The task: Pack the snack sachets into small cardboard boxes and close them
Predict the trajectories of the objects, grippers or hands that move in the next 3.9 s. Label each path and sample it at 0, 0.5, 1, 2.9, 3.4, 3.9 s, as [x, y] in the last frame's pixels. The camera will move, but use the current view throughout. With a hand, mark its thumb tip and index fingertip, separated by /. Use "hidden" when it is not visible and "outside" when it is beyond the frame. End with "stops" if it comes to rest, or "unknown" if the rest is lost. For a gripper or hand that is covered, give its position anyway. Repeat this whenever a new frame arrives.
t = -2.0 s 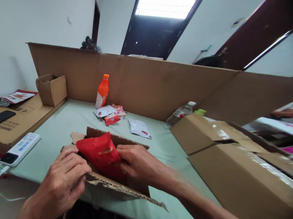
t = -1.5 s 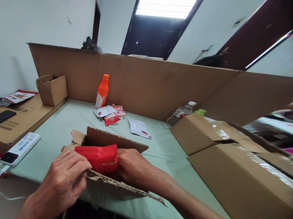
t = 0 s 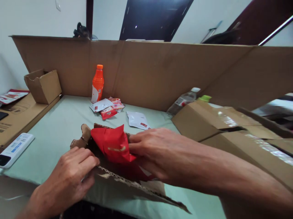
small cardboard box with barcode flap: [121, 173] [126, 173] [126, 167] hidden [123, 171] [122, 172]
large red snack bag: hidden hidden [104, 160] [120, 171] stops
white sachet with brown squares: [138, 120] [138, 120] [138, 120] [142, 136] [160, 127] [172, 157]

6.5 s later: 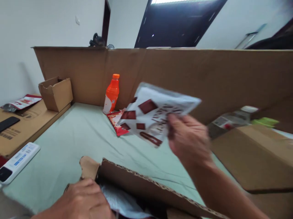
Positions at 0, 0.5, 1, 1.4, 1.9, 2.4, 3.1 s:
small cardboard box with barcode flap: hidden outside outside outside outside outside [141, 208]
white sachet with brown squares: [156, 114] [149, 150] [138, 217] [118, 201] [120, 208] [133, 207] [133, 207]

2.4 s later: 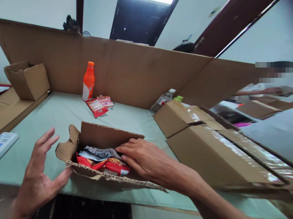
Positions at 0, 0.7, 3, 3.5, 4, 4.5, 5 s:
small cardboard box with barcode flap: [106, 157] [110, 153] [112, 152] [153, 144] [156, 126] [159, 112] [160, 114]
left hand: [68, 160]/[62, 137] [76, 160]/[79, 162] unknown
right hand: [120, 155]/[118, 157] [111, 167]/[123, 161] [130, 181]/[115, 154] [168, 155]/[162, 135] unknown

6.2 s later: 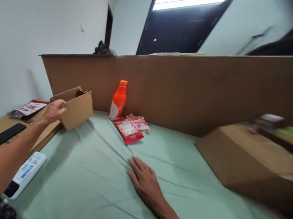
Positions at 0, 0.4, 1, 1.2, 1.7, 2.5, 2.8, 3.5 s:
small plain cardboard box: [75, 108] [134, 172] hidden [166, 206] [172, 168] hidden hidden hidden
red and white snack packet: [128, 131] [128, 131] [128, 131] [128, 131] [127, 129] [200, 196] [278, 210] [136, 177]
left hand: [71, 108]/[69, 105] [99, 169]/[104, 179] [113, 193]/[122, 191] [112, 193]/[122, 189] [109, 188]/[123, 182] [111, 195]/[124, 190] [113, 198]/[125, 194] [116, 198]/[124, 196]
right hand: [130, 172]/[128, 162] [155, 161]/[143, 157] unknown

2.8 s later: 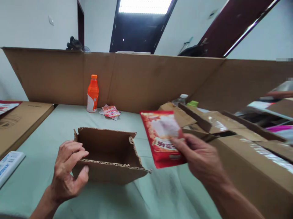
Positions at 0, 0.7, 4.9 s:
small plain cardboard box: [109, 156] [104, 169] hidden
red and white snack packet: [164, 139] [98, 145] hidden
pink snack sachet: [110, 112] [110, 112] [109, 147]
right hand: [166, 139]/[169, 141] [123, 152]/[120, 158] [117, 148]/[121, 155]

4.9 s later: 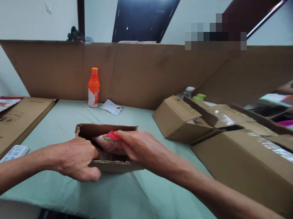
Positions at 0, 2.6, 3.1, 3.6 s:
pink snack sachet: [108, 142] [103, 153] [103, 158] [102, 162]
right hand: [117, 142]/[120, 150] [116, 158]/[113, 159] unknown

